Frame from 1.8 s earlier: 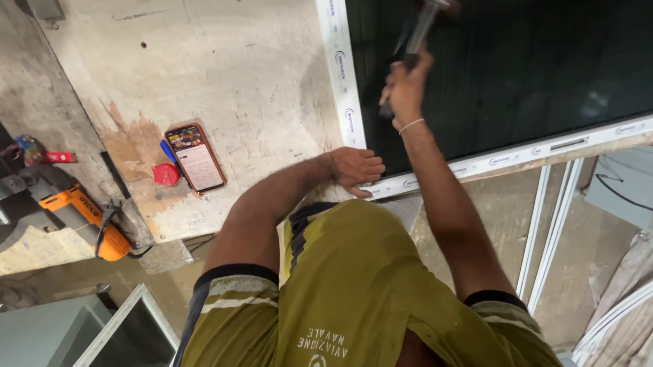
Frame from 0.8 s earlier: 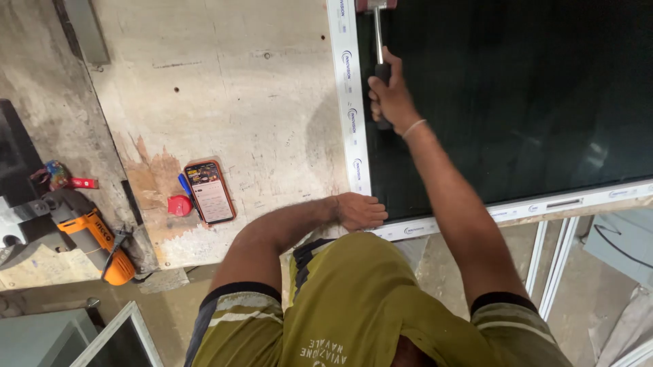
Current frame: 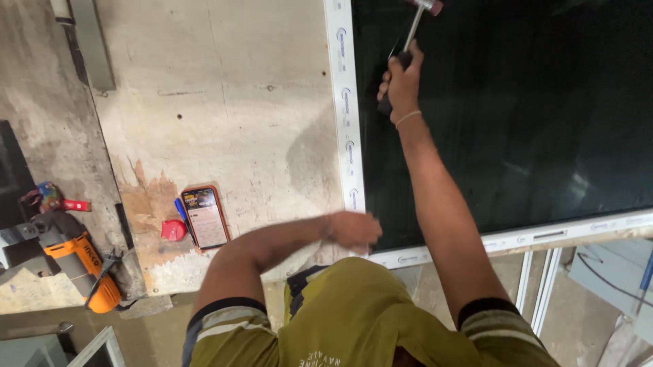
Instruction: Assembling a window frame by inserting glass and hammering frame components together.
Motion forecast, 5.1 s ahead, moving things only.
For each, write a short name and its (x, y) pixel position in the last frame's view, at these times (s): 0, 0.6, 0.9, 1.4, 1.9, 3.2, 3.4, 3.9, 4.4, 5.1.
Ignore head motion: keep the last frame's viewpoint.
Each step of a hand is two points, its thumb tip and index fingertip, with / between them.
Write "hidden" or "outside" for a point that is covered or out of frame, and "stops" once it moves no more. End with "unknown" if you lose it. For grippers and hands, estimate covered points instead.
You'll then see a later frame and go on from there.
red-headed mallet with black grip: (406, 51) (402, 42) (400, 43) (408, 39) (416, 74) (393, 334) (394, 318) (455, 307) (467, 329) (621, 293)
lit cigarette: hidden hidden hidden hidden hidden hidden hidden (455, 255) (560, 231) outside
left hand: (366, 239)/(370, 230) (352, 118)/(354, 97) (350, 118)/(352, 98) (350, 117)/(354, 92) (359, 111)/(360, 93) (397, 287)/(420, 260) (396, 277)/(423, 260) (440, 278)/(467, 258) (548, 253)/(571, 231) (640, 220)/outside
right hand: (388, 61)/(402, 40) (387, 53)/(399, 30) (387, 55)/(400, 32) (384, 56)/(399, 32) (400, 94)/(415, 66) (385, 328)/(395, 328) (388, 317)/(400, 314) (446, 307)/(456, 303) (460, 328)/(468, 325) (606, 292)/(615, 293)

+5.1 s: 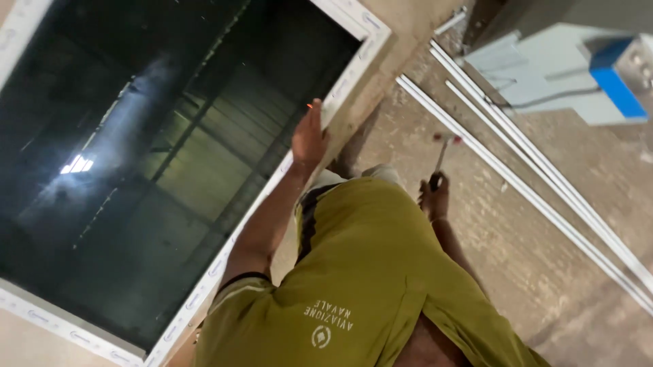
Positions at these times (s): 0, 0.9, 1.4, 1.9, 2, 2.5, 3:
red-headed mallet with black grip: (438, 171) outside outside outside outside outside outside
lit cigarette: (310, 106) (314, 110) (288, 142) (260, 174) (260, 173) (301, 68) (276, 16)
left hand: (327, 133)/(315, 100) (343, 96)/(311, 102) (312, 129)/(288, 131) (283, 162)/(260, 163) (282, 162)/(259, 163) (330, 63)/(301, 57) (318, 4)/(271, 5)
right hand: (424, 183)/(436, 173) (348, 18)/outside (342, 29)/outside (338, 66)/(342, 31) (347, 59)/(351, 31) outside outside

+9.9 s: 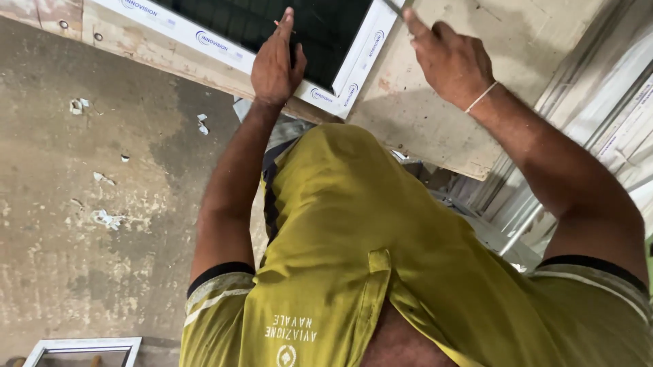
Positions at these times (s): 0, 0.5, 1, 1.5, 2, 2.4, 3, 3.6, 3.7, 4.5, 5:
red-headed mallet with black grip: (402, 14) (393, 46) (378, 34) (384, 87) (409, 100) (426, 99) stops
white window frame with dark glass: (240, 15) (240, 15) (240, 15) (240, 15) (240, 15) (240, 15) (240, 15) (240, 15) (240, 15) outside outside
lit cigarette: (278, 23) (273, 24) (271, 22) (269, 19) (274, 21) (325, 81) (508, 299) hidden hidden hidden hidden
left hand: (299, 45)/(287, 15) (292, 45)/(284, 17) (284, 40)/(279, 20) (285, 40)/(280, 13) (293, 42)/(286, 8) (303, 80)/(290, 53) outside/(574, 366) (267, 111)/(253, 94) (246, 81)/(231, 45) (99, 24)/outside outside
right hand: (418, 52)/(411, 22) (417, 63)/(399, 36) (399, 73)/(384, 44) (407, 104)/(389, 80) (423, 121)/(421, 103) (419, 118)/(441, 103) (369, 99)/(375, 86) (258, 79)/(266, 67) (253, 81)/(262, 68) (265, 89)/(275, 64) outside

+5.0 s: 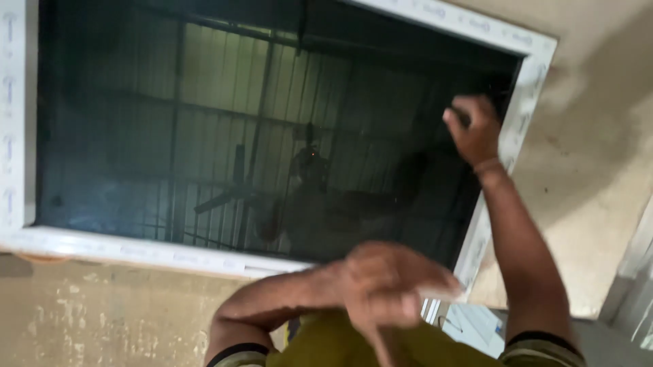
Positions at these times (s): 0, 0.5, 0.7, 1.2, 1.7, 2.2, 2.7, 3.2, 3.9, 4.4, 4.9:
long white glazing bead: hidden hidden outside (424, 72) (555, 242) (557, 240) (569, 265) (460, 341) (307, 282) (308, 226) (273, 225)
long white glazing bead: hidden hidden hidden (427, 82) (557, 248) (558, 245) stops
lit cigarette: hidden hidden hidden (329, 139) (352, 263) (382, 332) (464, 350) (427, 319) (258, 224) hidden hidden
left hand: (394, 363)/(417, 296) (381, 186)/(412, 185) (373, 187)/(407, 188) (305, 216)/(332, 141) (343, 319)/(337, 242) outside/(367, 314) outside/(470, 351) (445, 335)/(437, 342) (276, 248)/(265, 225) (205, 206)/(195, 198) (207, 209)/(189, 197)
right hand: (446, 114)/(457, 103) outside outside (478, 132)/(489, 121) (538, 284)/(553, 280) (535, 284)/(546, 277) (534, 289)/(520, 280) outside/(545, 357) (386, 334)/(403, 307) (447, 244)/(471, 247) (407, 242)/(429, 250)

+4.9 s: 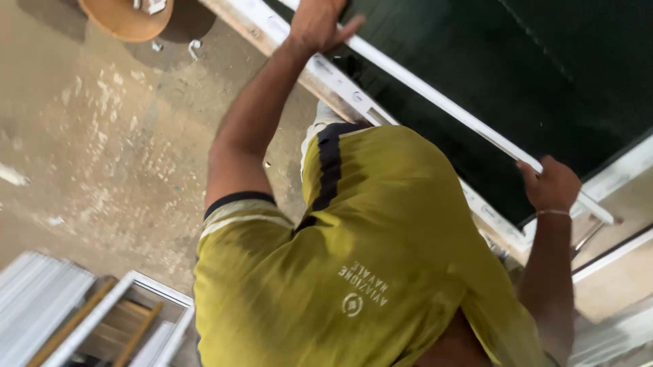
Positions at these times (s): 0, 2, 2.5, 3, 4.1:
long white glazing bead: (408, 80) (424, 100) (417, 101) (430, 127) (439, 137)
lit cigarette: hidden (404, 42) (407, 58) (414, 85) (465, 138)
left hand: (362, 21)/outside (408, 89)/(409, 41) (404, 113)/(412, 60) (414, 123)/(417, 84) (462, 150)/(466, 144)

